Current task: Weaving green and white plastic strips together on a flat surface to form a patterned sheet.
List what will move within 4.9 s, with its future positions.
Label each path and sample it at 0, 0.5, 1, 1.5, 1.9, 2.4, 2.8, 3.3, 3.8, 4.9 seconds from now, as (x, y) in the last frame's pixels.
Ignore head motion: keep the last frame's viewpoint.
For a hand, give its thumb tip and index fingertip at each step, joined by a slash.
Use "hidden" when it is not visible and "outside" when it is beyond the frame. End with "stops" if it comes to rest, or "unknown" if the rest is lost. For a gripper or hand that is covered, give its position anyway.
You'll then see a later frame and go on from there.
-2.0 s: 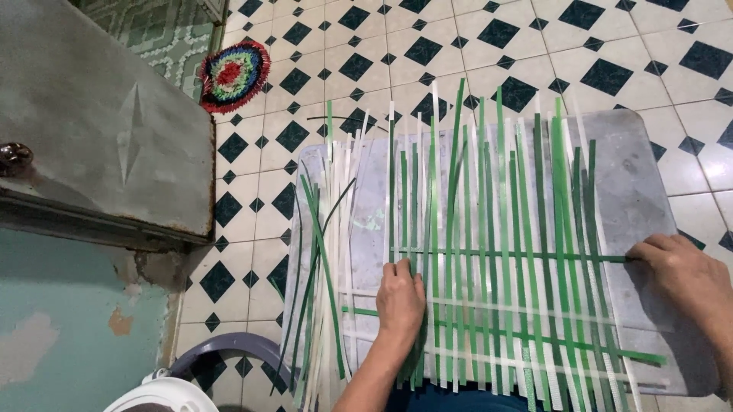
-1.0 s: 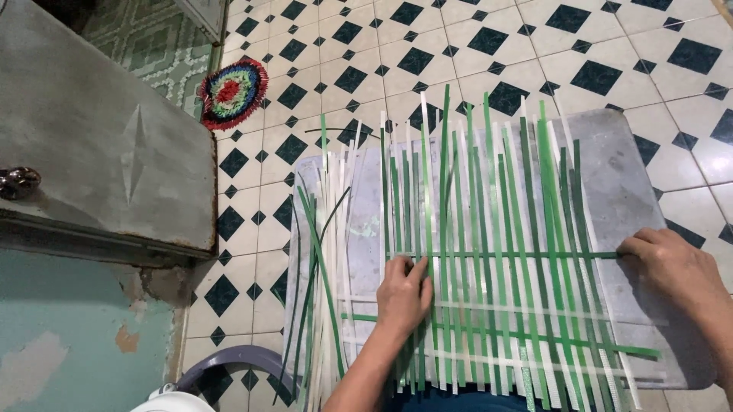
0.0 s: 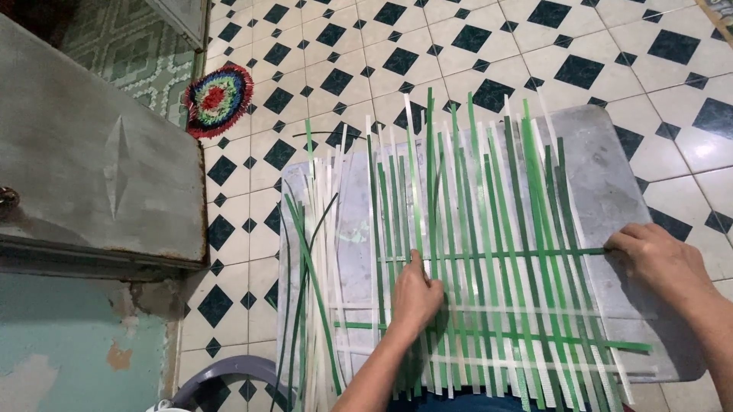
left hand: (431, 282)/(412, 248) (433, 278)/(411, 246) (430, 278)/(415, 247) (434, 275)/(412, 244) (434, 279)/(416, 247) (404, 267)/(391, 239) (360, 247)/(367, 237) (388, 270)/(384, 266) stops
right hand: (612, 253)/(609, 254) (613, 252)/(606, 249) (615, 250)/(608, 245) (615, 248)/(608, 246) (621, 251)/(610, 245) (611, 251)/(607, 251) (610, 253)/(609, 251) (617, 251)/(610, 248) (621, 251)/(617, 249) (630, 251)/(622, 250)

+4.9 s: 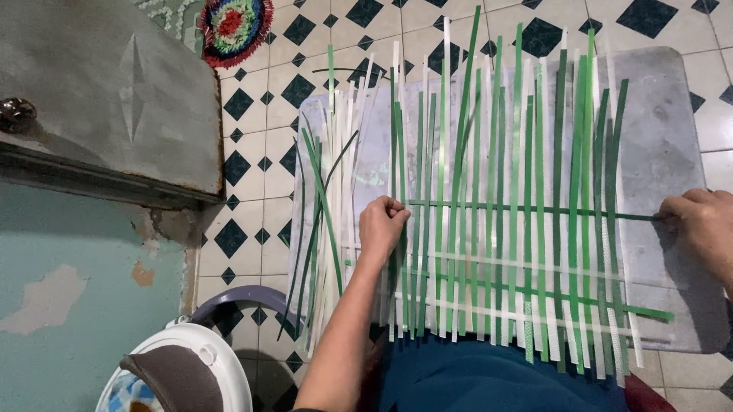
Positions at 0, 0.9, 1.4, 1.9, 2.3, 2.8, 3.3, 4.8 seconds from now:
left hand: (406, 212)/(402, 212) (407, 211)/(403, 212) (406, 212)/(402, 212) (407, 211)/(403, 208) (423, 218)/(412, 216) (414, 220)/(408, 222) (413, 219)/(407, 216) (432, 225)/(439, 187)
right hand: (673, 221)/(664, 220) (677, 223)/(672, 218) (690, 235)/(677, 219) (674, 231)/(671, 217) (681, 224)/(678, 220) (688, 221)/(677, 219) (685, 221)/(677, 214) (694, 225)/(676, 215)

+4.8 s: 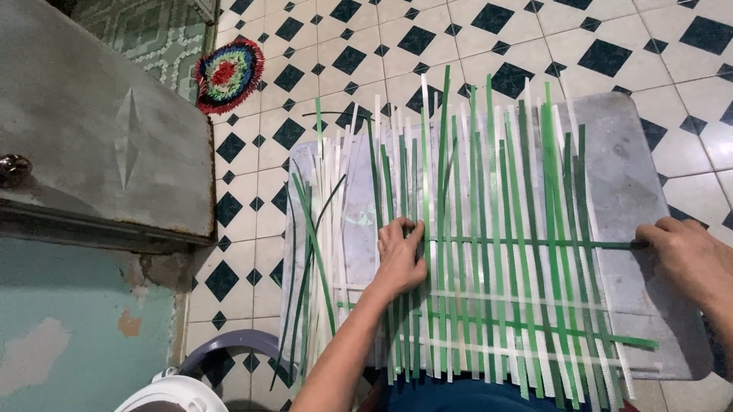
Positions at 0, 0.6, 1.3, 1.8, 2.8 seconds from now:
left hand: (418, 263)/(423, 225) (417, 255)/(423, 224) (447, 274)/(439, 244) (449, 281)/(421, 213) (447, 284)/(407, 212)

